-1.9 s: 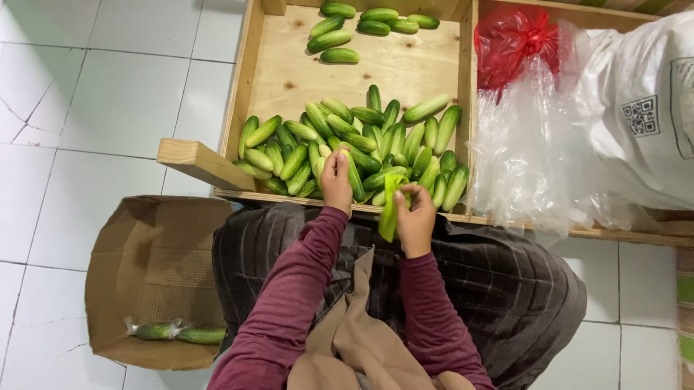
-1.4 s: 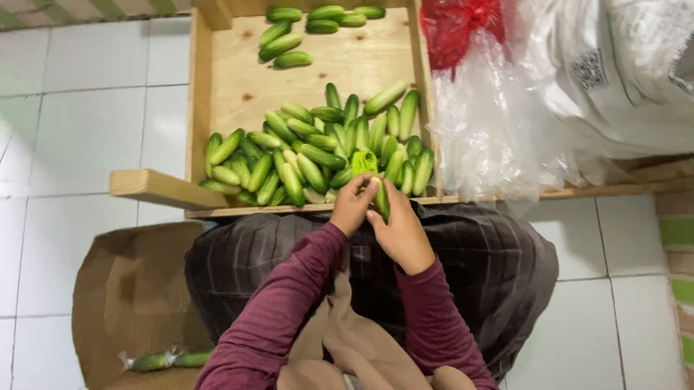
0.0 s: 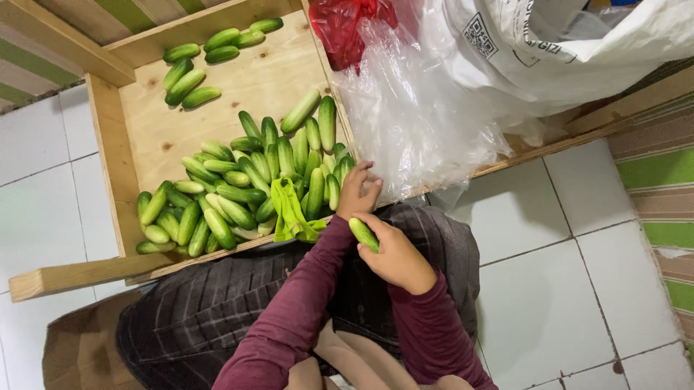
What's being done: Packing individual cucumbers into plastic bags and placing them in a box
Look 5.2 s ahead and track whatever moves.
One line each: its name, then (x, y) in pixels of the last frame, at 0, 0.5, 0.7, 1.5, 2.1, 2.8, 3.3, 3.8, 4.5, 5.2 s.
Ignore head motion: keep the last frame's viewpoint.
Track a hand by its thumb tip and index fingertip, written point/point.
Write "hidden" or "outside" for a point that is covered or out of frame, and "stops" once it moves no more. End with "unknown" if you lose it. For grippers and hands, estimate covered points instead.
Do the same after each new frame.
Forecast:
green cucumber with pale tip: (364, 234) (366, 235) (365, 235) (393, 234) (303, 272) (232, 240) (245, 225) (238, 247) stops
small clear plastic bag: hidden hidden (368, 175) (358, 237) (239, 251) (183, 236) (208, 233) (228, 245) (232, 246) (230, 263)
left hand: (380, 182)/(377, 180) (361, 171)/(364, 157) (359, 165)/(360, 146) (327, 286)/(343, 280) (247, 315)/(261, 317) (167, 243)/(176, 225) (208, 249)/(204, 242) (227, 251)/(218, 249) (223, 252)/(221, 249) (246, 252)/(244, 238)
right hand: (361, 246)/(353, 213) (361, 246)/(354, 214) (359, 245)/(353, 213) (399, 205)/(397, 202) (290, 238)/(274, 257) (217, 254)/(215, 233) (246, 243)/(235, 198) (237, 260)/(242, 242) (238, 249)/(240, 236) (219, 264)/(201, 253)

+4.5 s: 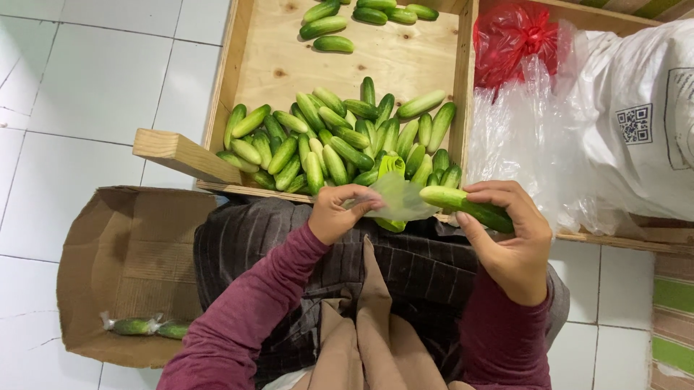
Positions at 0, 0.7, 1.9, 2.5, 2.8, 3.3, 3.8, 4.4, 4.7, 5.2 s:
green cucumber with pale tip: (466, 207) (414, 208) (367, 222) (366, 220) (371, 212) (378, 199) (359, 193) (353, 197) (369, 210) (377, 218)
small clear plastic bag: (398, 199) (396, 215) (386, 245) (388, 240) (404, 231) (411, 159) (376, 149) (368, 152) (402, 169) (415, 184)
left hand: (385, 201)/(385, 198) (387, 210)/(396, 196) (379, 236)/(386, 227) (384, 218)/(390, 224) (398, 224)/(398, 225) (403, 211)/(386, 202) (378, 205)/(372, 197) (380, 201)/(369, 204) (394, 217)/(386, 221) (398, 230)/(390, 229)
right hand: (456, 208)/(470, 197) (415, 213)/(418, 196) (385, 220)/(380, 226) (386, 217)/(382, 222) (422, 215)/(420, 218) (438, 190)/(476, 140) (384, 200)/(386, 197) (380, 206)/(382, 187) (401, 193)/(393, 183) (425, 184)/(418, 171)

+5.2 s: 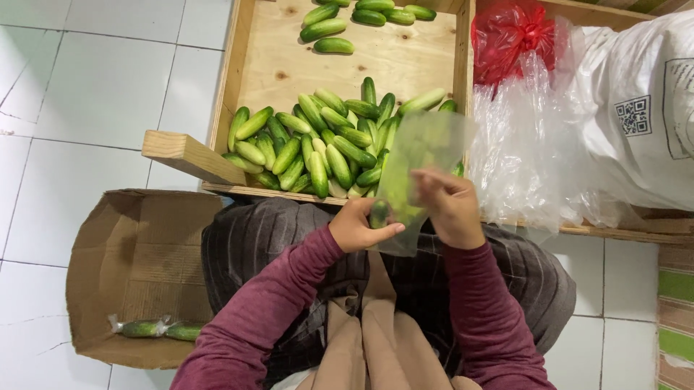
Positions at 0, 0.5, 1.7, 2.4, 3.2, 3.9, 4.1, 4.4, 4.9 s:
green cucumber with pale tip: (378, 213) (375, 195) (364, 187) (359, 191) (361, 189) (359, 185) (354, 193) (349, 205) (355, 220)
small clear plastic bag: (415, 179) (401, 155) (370, 136) (356, 137) (361, 135) (346, 136) (341, 143) (331, 150) (403, 183)
left hand: (400, 225)/(392, 224) (402, 202)/(398, 196) (373, 174)/(374, 165) (360, 166)/(372, 170) (355, 161)/(375, 163) (346, 158)/(365, 160) (342, 156)/(361, 158) (341, 153)/(355, 156) (360, 181)/(391, 170)
right hand: (425, 178)/(417, 165) (463, 157)/(442, 148) (374, 194)/(376, 175) (359, 203)/(362, 181) (359, 202)/(364, 178) (360, 203)/(363, 177) (358, 208)/(354, 185) (357, 220)/(348, 207) (373, 191)/(379, 193)

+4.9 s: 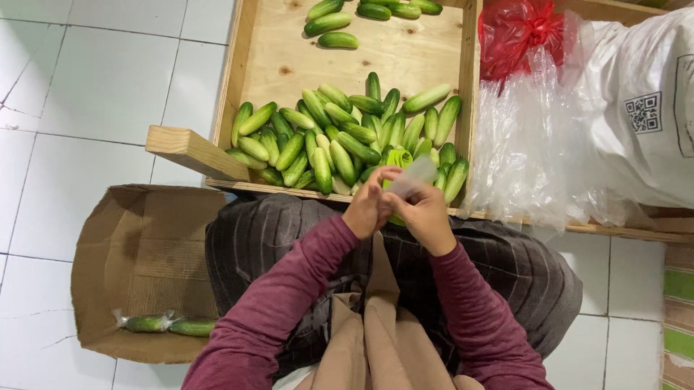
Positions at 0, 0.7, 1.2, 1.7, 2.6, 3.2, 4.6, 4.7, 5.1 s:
green cucumber with pale tip: (360, 218) (367, 240) (366, 240) (376, 222) (395, 191) (406, 184) (395, 199) stops
small clear plastic bag: (409, 181) (405, 193) (412, 203) (421, 189) (393, 189) (401, 182) (393, 192) stops
left hand: (365, 179)/(397, 168) (401, 193)/(389, 220) (408, 205)/(401, 227) (412, 202)/(400, 201) (370, 157)/(372, 156) (380, 169)/(374, 166) (392, 180)/(389, 174) (398, 186)/(393, 176) (393, 182)/(387, 178)
right hand: (379, 189)/(385, 191) (392, 203)/(394, 164) (419, 189)/(414, 190) (456, 161)/(447, 170) (384, 182)/(383, 175) (384, 183)/(386, 179) (402, 176)/(397, 178) (404, 175)/(400, 177) (414, 173)/(404, 165)

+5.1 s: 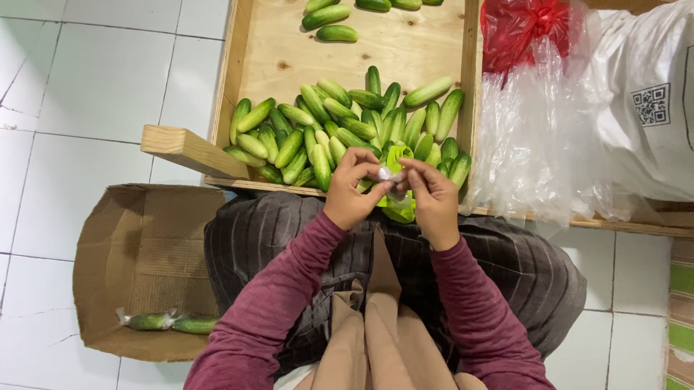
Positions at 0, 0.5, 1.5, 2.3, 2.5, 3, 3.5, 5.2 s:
green cucumber with pale tip: (396, 195) (385, 208) (378, 213) (372, 223) (373, 222) (372, 226) (371, 221) (170, 265)
small clear plastic bag: (394, 187) (385, 201) (380, 207) (376, 216) (376, 216) (376, 220) (373, 214) (165, 265)
left hand: (392, 179)/(386, 175) (389, 189)/(385, 184) (385, 182)/(386, 177) (386, 185)/(394, 178) (385, 184)/(394, 178) (398, 190)/(396, 181) (383, 183)/(382, 175) (169, 268)/(177, 256)
right hand: (413, 170)/(403, 161) (391, 185)/(385, 179) (391, 184)/(388, 180) (403, 176)/(397, 180) (404, 174)/(396, 180) (408, 172)/(400, 177) (412, 165)/(402, 166) (177, 281)/(173, 270)

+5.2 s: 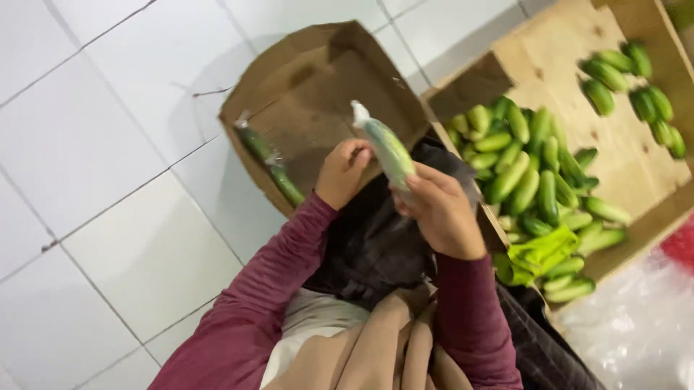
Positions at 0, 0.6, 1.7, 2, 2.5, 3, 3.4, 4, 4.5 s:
lime green cloth: (537, 256) (537, 256) (537, 256) (537, 256) (537, 256) (547, 244) (561, 239) (547, 241) (548, 241)
green cucumber with pale tip: (388, 154) (285, 131) (272, 138) (275, 132) stops
small clear plastic bag: (385, 149) (282, 129) (270, 136) (273, 130) stops
green cucumber: (592, 197) (592, 197) (592, 197) (592, 197) (592, 197) (592, 197) (592, 197) (602, 188) (659, 188)
left hand: (369, 150)/(372, 143) (321, 180)/(309, 159) (300, 165)/(297, 160) (317, 160)/(316, 158) (445, 139)/(444, 137) (615, 196)/(605, 188) (592, 204)/(606, 184) (580, 195)/(594, 187) (644, 163)/(640, 160)
right hand: (408, 180)/(397, 164) (287, 139)/(291, 139) (285, 153)/(294, 138) (294, 149)/(304, 129) (500, 181)/(502, 159) (573, 251)/(580, 250) (561, 242)/(590, 244) (565, 248)/(568, 243) (570, 248)/(572, 241)

